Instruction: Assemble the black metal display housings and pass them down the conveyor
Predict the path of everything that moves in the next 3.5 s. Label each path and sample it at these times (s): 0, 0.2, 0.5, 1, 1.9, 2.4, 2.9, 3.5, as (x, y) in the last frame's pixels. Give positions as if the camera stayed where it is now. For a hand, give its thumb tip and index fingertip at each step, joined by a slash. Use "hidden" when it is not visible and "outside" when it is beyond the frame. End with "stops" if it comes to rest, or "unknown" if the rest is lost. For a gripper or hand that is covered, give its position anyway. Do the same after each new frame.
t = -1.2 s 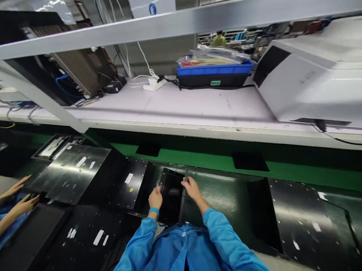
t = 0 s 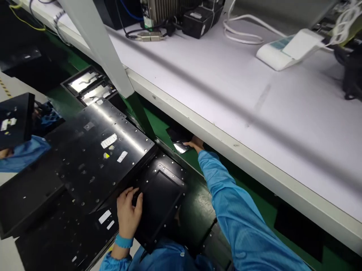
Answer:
black metal housing cover: (157, 199) (153, 206) stops
black glass display panel: (198, 155) (196, 150) outside outside outside outside outside (235, 265)
left hand: (141, 194)/(139, 191) (145, 220)/(145, 211) outside/(189, 247) outside unknown

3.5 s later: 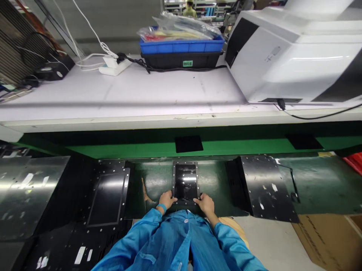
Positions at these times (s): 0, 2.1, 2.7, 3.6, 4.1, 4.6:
black metal housing cover: (109, 197) (109, 197) (106, 192) (178, 192) (204, 189) (195, 172)
black slotted housing base: (186, 181) (186, 181) (186, 181) (179, 194) (208, 189) hidden
black glass display panel: (186, 182) (176, 182) (176, 182) hidden hidden hidden
left hand: (174, 199)/(171, 198) (171, 167)/(169, 165) (120, 207)/(112, 194) (170, 196)/(167, 193) (186, 198)/(187, 188) (99, 197)/(92, 192)
right hand: (196, 199)/(200, 201) (176, 161)/(178, 158) (173, 185)/(174, 185) (193, 188)/(191, 186) (192, 192)/(194, 185) (128, 179)/(135, 180)

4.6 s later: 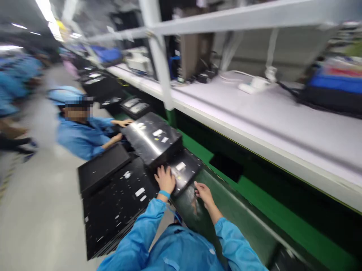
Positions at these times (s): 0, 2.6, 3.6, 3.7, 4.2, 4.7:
black metal housing cover: (181, 170) (200, 205) (200, 201) stops
black glass display panel: (226, 166) (226, 166) (209, 137) (208, 136) (248, 216) outside
left hand: (174, 176)/(172, 169) (190, 191)/(189, 189) (196, 217)/(198, 200) (196, 217)/(198, 201) (194, 183)/(201, 185) (222, 243)/(220, 236)
right hand: (197, 182)/(198, 186) (247, 222)/(240, 221) unknown

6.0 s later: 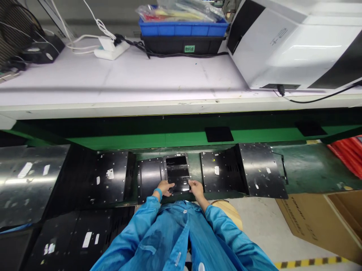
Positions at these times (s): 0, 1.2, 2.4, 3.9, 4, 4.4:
black metal housing cover: (151, 178) (151, 178) (151, 178) (164, 177) (168, 177) (180, 179)
left hand: (176, 183)/(172, 184) (172, 192)/(168, 191) unknown
right hand: (189, 180)/(189, 185) (192, 189)/(194, 188) (189, 162)/(190, 159) (164, 178)/(168, 173) (173, 174)/(175, 173) (190, 177)/(192, 174)

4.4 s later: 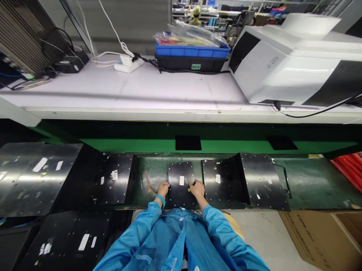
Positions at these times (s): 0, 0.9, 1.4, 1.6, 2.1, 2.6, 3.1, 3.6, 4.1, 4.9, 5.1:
black metal housing cover: (182, 184) (213, 180) (215, 177) stops
black slotted housing base: (182, 187) (210, 182) hidden hidden hidden hidden hidden hidden hidden hidden hidden
black metal housing cover: (115, 178) (115, 178) (115, 178) (122, 173) (126, 171) (161, 173) (170, 178) (158, 177) (158, 182) (149, 180) (130, 180)
black slotted housing base: hidden hidden hidden hidden hidden hidden (146, 186) (151, 186) (164, 194) (165, 172) (170, 169)
left hand: (171, 185)/(169, 185) (202, 184)/(202, 179) (141, 184)/(143, 180) (120, 196)/(114, 190) (143, 194)/(140, 187) (156, 183)/(149, 173) (172, 179)/(172, 175) unknown
right hand: (191, 184)/(193, 182) (216, 179)/(222, 178) (160, 172)/(162, 172) (130, 172)/(136, 170) (124, 169)/(134, 168) (158, 170)/(165, 174) (168, 174)/(171, 177) (151, 173)/(158, 170) (152, 173)/(158, 171) (179, 158)/(177, 160) (185, 165)/(187, 167)

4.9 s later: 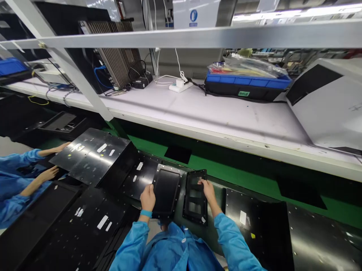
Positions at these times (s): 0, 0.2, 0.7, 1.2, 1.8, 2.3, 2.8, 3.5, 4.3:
black metal housing cover: (166, 192) (150, 184) (147, 177) stops
black slotted housing base: (196, 197) (195, 192) (202, 215) stops
black glass display panel: (178, 154) (178, 154) (164, 133) (169, 135) (196, 195) (200, 202) (196, 205) (194, 205) (191, 205)
left hand: (150, 186)/(153, 187) (136, 176)/(139, 177) (134, 172)/(134, 174) (152, 184)/(153, 185) (183, 188)/(192, 193) (193, 208)/(191, 204) (188, 212)/(183, 212) (180, 217)/(175, 217) (176, 220)/(172, 217)
right hand: (202, 181)/(199, 182) (205, 191)/(207, 193) (176, 156)/(180, 148) (180, 150)/(184, 151) (205, 209)/(204, 217) unknown

